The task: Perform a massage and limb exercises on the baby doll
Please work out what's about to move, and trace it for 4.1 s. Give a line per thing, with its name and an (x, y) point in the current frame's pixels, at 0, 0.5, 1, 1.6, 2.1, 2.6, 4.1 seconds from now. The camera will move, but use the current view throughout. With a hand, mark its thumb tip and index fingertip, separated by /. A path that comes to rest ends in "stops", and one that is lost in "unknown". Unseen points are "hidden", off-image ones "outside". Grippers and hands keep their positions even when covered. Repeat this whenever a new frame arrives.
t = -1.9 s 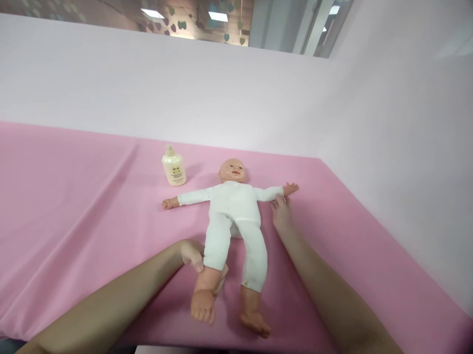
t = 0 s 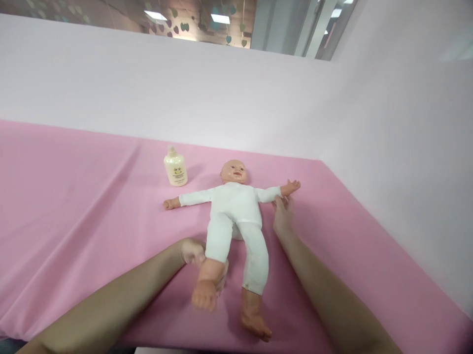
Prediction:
left hand: (209, 232)/(214, 245) (212, 211)/(220, 228) (212, 209)/(219, 226) (214, 212)/(222, 230) unknown
right hand: (276, 196)/(282, 190) (252, 207)/(253, 199) (252, 208)/(250, 202) (250, 209)/(248, 200) (267, 197)/(271, 185) (277, 194)/(289, 184) (277, 194)/(287, 187)

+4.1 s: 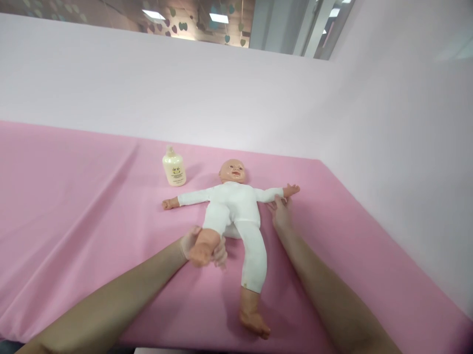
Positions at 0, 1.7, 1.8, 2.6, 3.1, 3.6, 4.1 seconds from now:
right hand: (276, 193)/(286, 187) (276, 195)/(285, 188) (275, 195)/(284, 187) (253, 207)/(247, 199) (273, 195)/(280, 188) (275, 195)/(283, 189) (252, 208)/(250, 198)

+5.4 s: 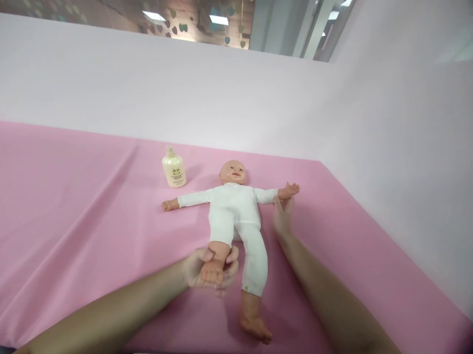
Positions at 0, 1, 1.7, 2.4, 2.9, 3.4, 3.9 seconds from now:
left hand: (211, 255)/(224, 261) (208, 287)/(226, 286) (208, 242)/(213, 262) (217, 216)/(220, 234) (203, 307)/(220, 298) (209, 227)/(214, 249) (222, 216)/(227, 233)
right hand: (276, 195)/(287, 185) (272, 196)/(282, 184) (276, 193)/(283, 182) (248, 210)/(242, 199) (281, 194)/(292, 187) (267, 196)/(269, 190) (242, 215)/(237, 205)

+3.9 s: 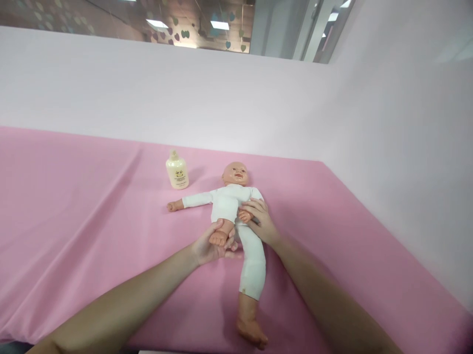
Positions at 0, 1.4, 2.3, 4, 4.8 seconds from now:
left hand: (223, 218)/(228, 235) (201, 219)/(206, 238) (208, 236)/(214, 257) (207, 289)/(220, 295) (218, 241)/(195, 250)
right hand: (244, 217)/(238, 207) (263, 200)/(272, 185) (265, 199)/(274, 183) (279, 197)/(295, 185) (298, 197)/(291, 194)

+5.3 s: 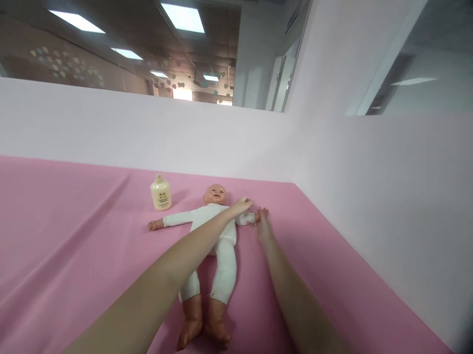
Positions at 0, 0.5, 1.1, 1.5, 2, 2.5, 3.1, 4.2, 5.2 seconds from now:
left hand: (256, 202)/(253, 206) (260, 208)/(258, 216) (260, 212)/(257, 217) (255, 207)/(259, 214) (262, 214)/(258, 218) (256, 208)/(259, 216) (259, 210)/(258, 218) (255, 208)/(258, 215) (256, 207)/(257, 216)
right hand: (260, 208)/(257, 206) (261, 206)/(252, 208) (266, 207)/(253, 207) (255, 209)/(253, 209) (262, 205)/(252, 211) (257, 208)/(255, 210) (260, 206)/(254, 209) (253, 216)/(255, 210) (260, 209)/(255, 208)

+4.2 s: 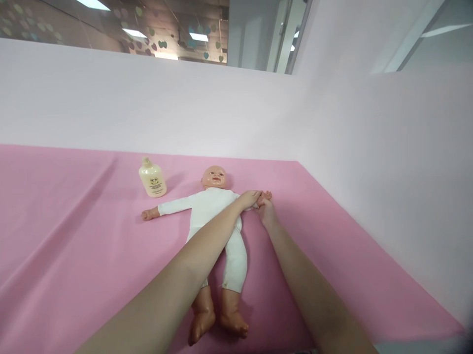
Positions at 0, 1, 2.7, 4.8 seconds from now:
left hand: (261, 191)/(264, 198) (262, 190)/(263, 199) (267, 199)/(263, 200) (268, 199)/(265, 199)
right hand: (259, 200)/(261, 193) (267, 191)/(261, 191) (268, 188)/(260, 191) (270, 189)/(259, 189)

